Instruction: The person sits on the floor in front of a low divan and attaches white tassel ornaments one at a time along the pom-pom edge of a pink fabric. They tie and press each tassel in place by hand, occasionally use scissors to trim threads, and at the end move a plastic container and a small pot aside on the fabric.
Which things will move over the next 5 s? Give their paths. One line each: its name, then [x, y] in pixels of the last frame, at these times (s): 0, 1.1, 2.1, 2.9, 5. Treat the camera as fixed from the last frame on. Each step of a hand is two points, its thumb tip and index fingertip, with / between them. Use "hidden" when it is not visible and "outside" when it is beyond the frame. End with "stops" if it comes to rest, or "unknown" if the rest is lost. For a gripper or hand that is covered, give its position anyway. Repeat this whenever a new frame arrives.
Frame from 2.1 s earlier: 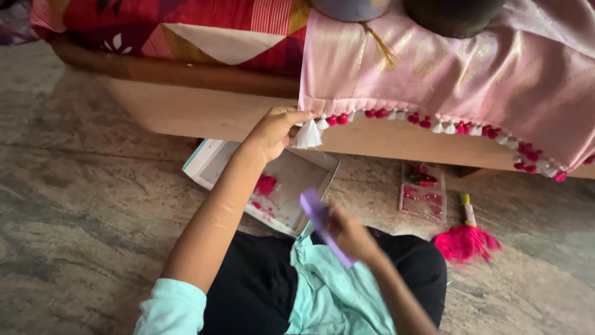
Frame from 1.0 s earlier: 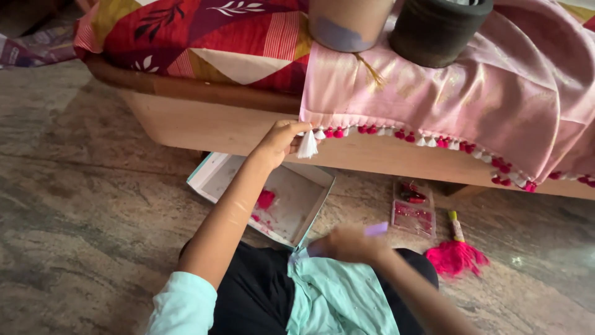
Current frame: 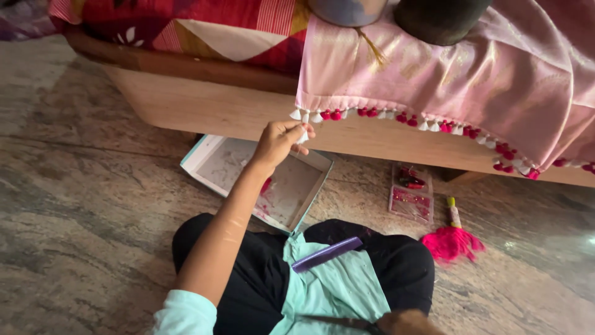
large black-handled scissors: hidden [376, 143] [370, 143] [371, 235] hidden
white thread tassel: [304, 130] [306, 124] [309, 119] [306, 108] [293, 121]
left hand: [302, 125]/[311, 131] [304, 123]/[314, 128] [305, 125]/[314, 131] [276, 145]/[284, 148] [280, 105]/[285, 105]

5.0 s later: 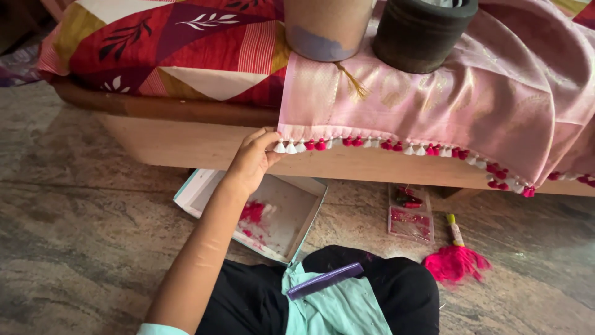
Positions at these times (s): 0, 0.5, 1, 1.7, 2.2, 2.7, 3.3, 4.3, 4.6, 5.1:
large black-handled scissors: hidden hidden hidden hidden hidden hidden [375, 187] [366, 161] stops
left hand: [276, 134]/[281, 134] [281, 137]/[281, 138] [267, 127]/[284, 130] [287, 141]/[291, 142] [289, 129]/[292, 133] [294, 132]/[281, 117] [292, 135]/[284, 119] [290, 137]/[291, 132] [291, 138]/[293, 134] [292, 142]/[295, 137]

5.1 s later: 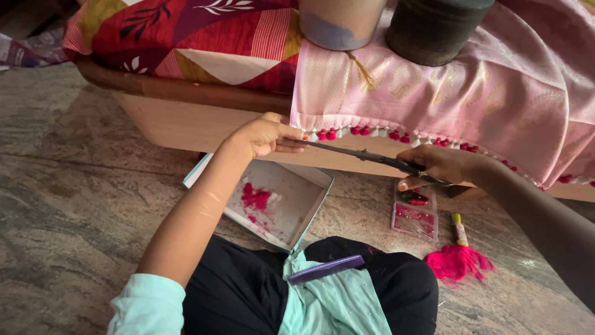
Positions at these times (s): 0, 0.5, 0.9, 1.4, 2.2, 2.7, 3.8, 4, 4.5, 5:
large black-handled scissors: [376, 157] [377, 157] [377, 157] [377, 159] [375, 158] [376, 155] [376, 158] [377, 161] [373, 296] [393, 252]
right hand: [401, 188]/[417, 176] [399, 190]/[414, 180] [398, 190]/[412, 180] [400, 193]/[410, 184] [395, 189]/[413, 182] [400, 188]/[415, 177] [398, 189]/[419, 182] [401, 194]/[416, 183] [381, 313]/[386, 298] [401, 269]/[409, 266]

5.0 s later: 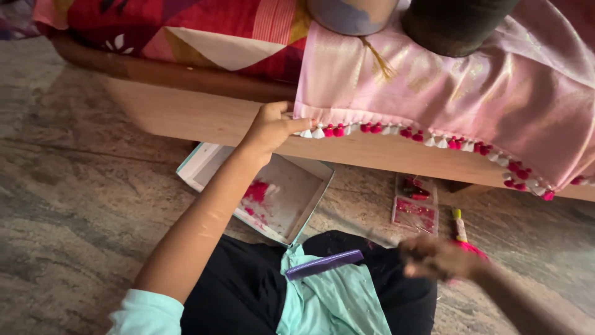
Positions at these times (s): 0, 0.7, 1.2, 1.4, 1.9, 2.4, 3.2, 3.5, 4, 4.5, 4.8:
large black-handled scissors: [395, 253] [382, 164] [380, 156] [379, 155] [384, 167] [379, 158] [381, 164] stops
left hand: [311, 121]/[311, 112] [304, 132]/[304, 114] [303, 127]/[303, 126] [303, 127]/[303, 126] [303, 127]/[302, 125] [304, 126]/[306, 122] stops
right hand: [404, 272]/[412, 267] [411, 194]/[409, 183] [410, 189]/[421, 181] [409, 191]/[421, 181] [409, 204]/[411, 189] [400, 195]/[415, 184] [407, 206]/[418, 188] [408, 198]/[424, 188] [410, 200]/[419, 188] [409, 197]/[419, 183] [411, 197]/[424, 185]

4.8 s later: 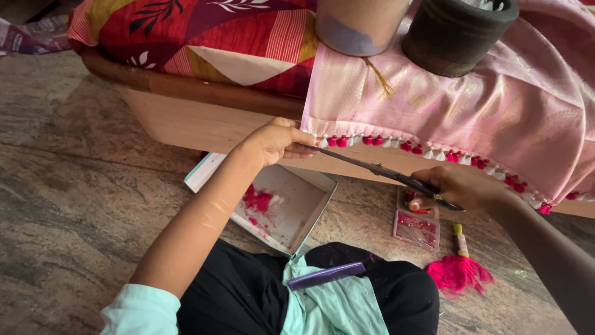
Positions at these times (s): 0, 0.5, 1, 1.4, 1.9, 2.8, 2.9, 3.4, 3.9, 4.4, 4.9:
large black-handled scissors: [387, 173] [375, 317] hidden hidden hidden hidden hidden hidden hidden hidden hidden
white thread tassel: [316, 143] [313, 146] [314, 146] [314, 144] [322, 142] [309, 126] [309, 126] [315, 135] [324, 139] [325, 144] hidden
left hand: [314, 139]/[315, 135] [313, 132]/[316, 140] [314, 142]/[320, 146] [312, 146]/[320, 149] [312, 160]/[307, 157] [302, 110]/[294, 108] [299, 108]/[292, 107] [320, 122]/[324, 124] [320, 139]/[324, 144] [318, 157]/[314, 154] [356, 149]/[333, 151]
right hand: [412, 208]/[425, 197] [381, 328]/[384, 309] [351, 329]/[348, 315] [327, 151]/[325, 146] [322, 139]/[313, 144] [328, 168]/[324, 175] [327, 170]/[323, 177] [333, 159]/[328, 166] [338, 137]/[334, 138] [326, 141]/[317, 146] [337, 150]/[328, 149]

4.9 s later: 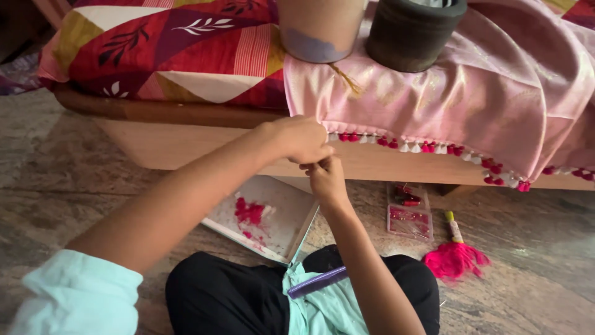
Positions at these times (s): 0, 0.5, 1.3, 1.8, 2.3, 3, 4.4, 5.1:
large black-handled scissors: hidden hidden hidden hidden [366, 287] [362, 188] [364, 183] [367, 183]
white thread tassel: hidden hidden hidden [306, 148] [311, 128] stops
left hand: [326, 154]/[305, 158] [297, 149]/[298, 146] [304, 148]/[302, 149] [309, 140]/[313, 139] [309, 122]/[316, 124] stops
right hand: [312, 157]/[304, 157] [311, 151]/[307, 150] [340, 240]/[345, 243] unknown

